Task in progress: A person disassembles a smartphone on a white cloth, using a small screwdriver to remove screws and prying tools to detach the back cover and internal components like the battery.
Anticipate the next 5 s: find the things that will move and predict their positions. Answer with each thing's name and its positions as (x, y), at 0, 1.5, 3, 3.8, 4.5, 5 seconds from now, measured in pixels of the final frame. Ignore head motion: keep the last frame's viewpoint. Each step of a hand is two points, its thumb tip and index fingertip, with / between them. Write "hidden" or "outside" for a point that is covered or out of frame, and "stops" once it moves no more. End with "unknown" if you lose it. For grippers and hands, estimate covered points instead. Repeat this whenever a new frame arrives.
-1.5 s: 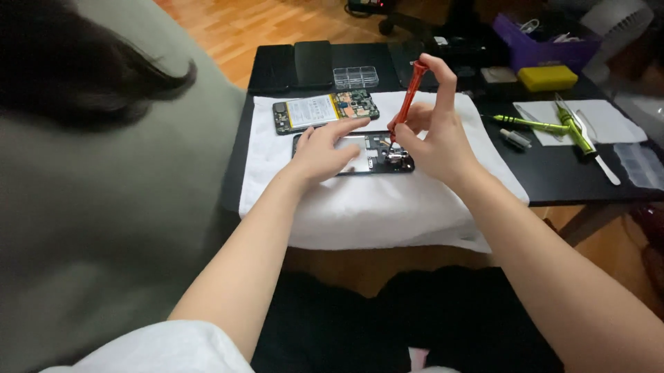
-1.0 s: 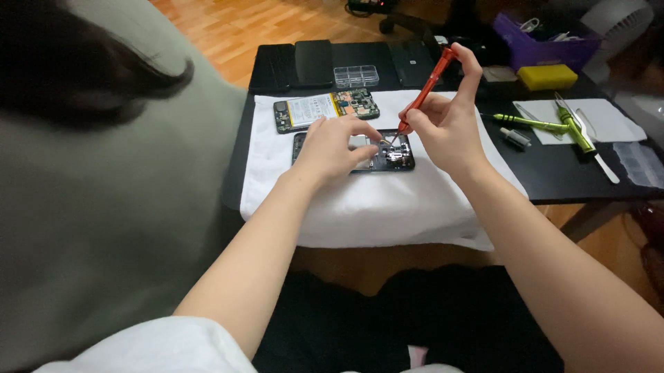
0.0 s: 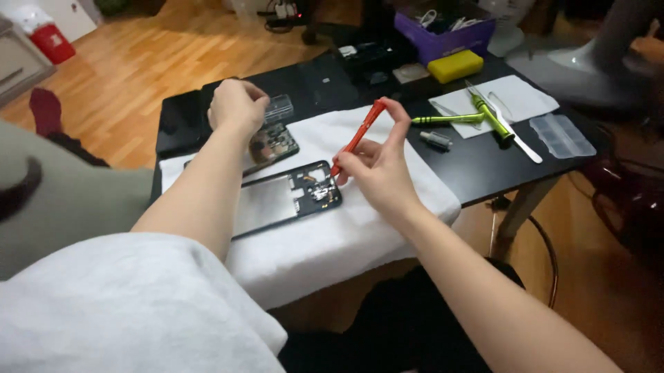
red precision screwdriver: (359, 136) (357, 130) (335, 125) (342, 128) (318, 137) (316, 132)
left hand: (263, 103)/(264, 100) (256, 121)/(267, 107) (313, 175)/(306, 153) stops
right hand: (343, 158)/(383, 102) (343, 152)/(379, 93) (331, 150)/(344, 91) (337, 147)/(357, 91) (319, 160)/(314, 99) (311, 156)/(315, 92)

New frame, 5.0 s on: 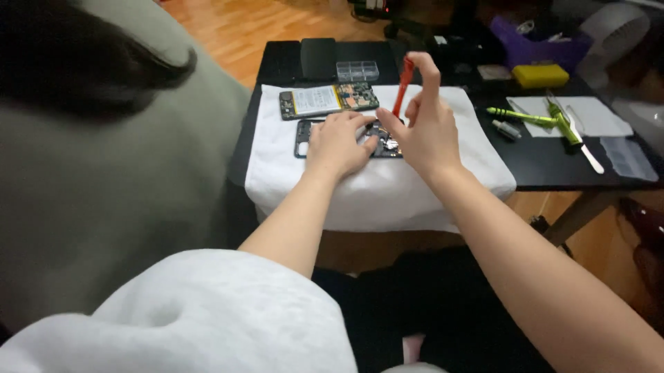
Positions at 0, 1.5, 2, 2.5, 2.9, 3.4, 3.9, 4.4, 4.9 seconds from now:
right hand: (386, 116)/(415, 56) (394, 115)/(430, 70) (394, 115)/(415, 58) (389, 108)/(429, 60) (398, 117)/(426, 60) (401, 119)/(425, 58) (394, 114)/(417, 58) (382, 115)/(411, 57) (405, 114)/(424, 58)

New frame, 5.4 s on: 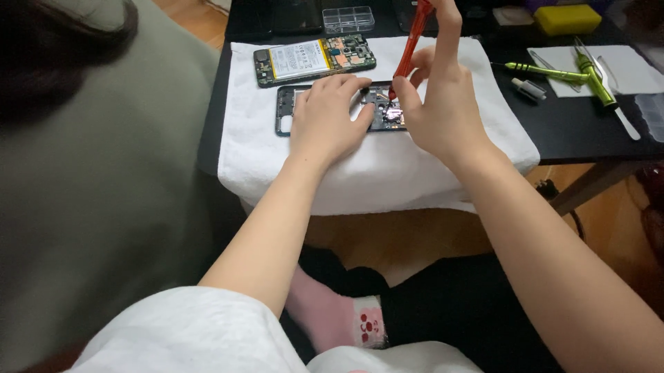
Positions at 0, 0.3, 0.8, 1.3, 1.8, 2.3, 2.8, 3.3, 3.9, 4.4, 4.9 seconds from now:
left hand: (367, 107)/(366, 83) (369, 108)/(364, 86) (370, 107)/(366, 83) (370, 109)/(366, 84) (369, 108)/(365, 84) (368, 107)/(364, 84) (369, 108)/(365, 84) (368, 107)/(365, 84) (369, 108)/(365, 84) (369, 108)/(365, 85) (379, 123)/(375, 116)
right hand: (404, 80)/(437, 0) (378, 78)/outside (382, 86)/(426, 0) (404, 86)/(418, 1) (406, 80)/outside (393, 79)/outside (390, 77)/outside (392, 77)/outside (393, 83)/outside (391, 87)/outside (406, 88)/outside

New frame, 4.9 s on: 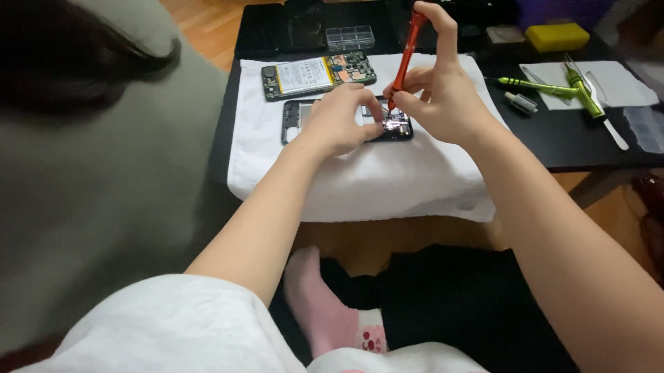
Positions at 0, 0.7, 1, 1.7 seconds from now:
red precision screwdriver: (406, 60) (418, 62) (442, 58) (448, 78)
left hand: (377, 131)/(374, 125) (375, 129)/(374, 134) (380, 130)/(374, 136) (382, 110)/(373, 122)
right hand: (402, 98)/(424, 10) (408, 102)/(441, 16) (423, 93)/(479, 14) (426, 101)/(489, 35)

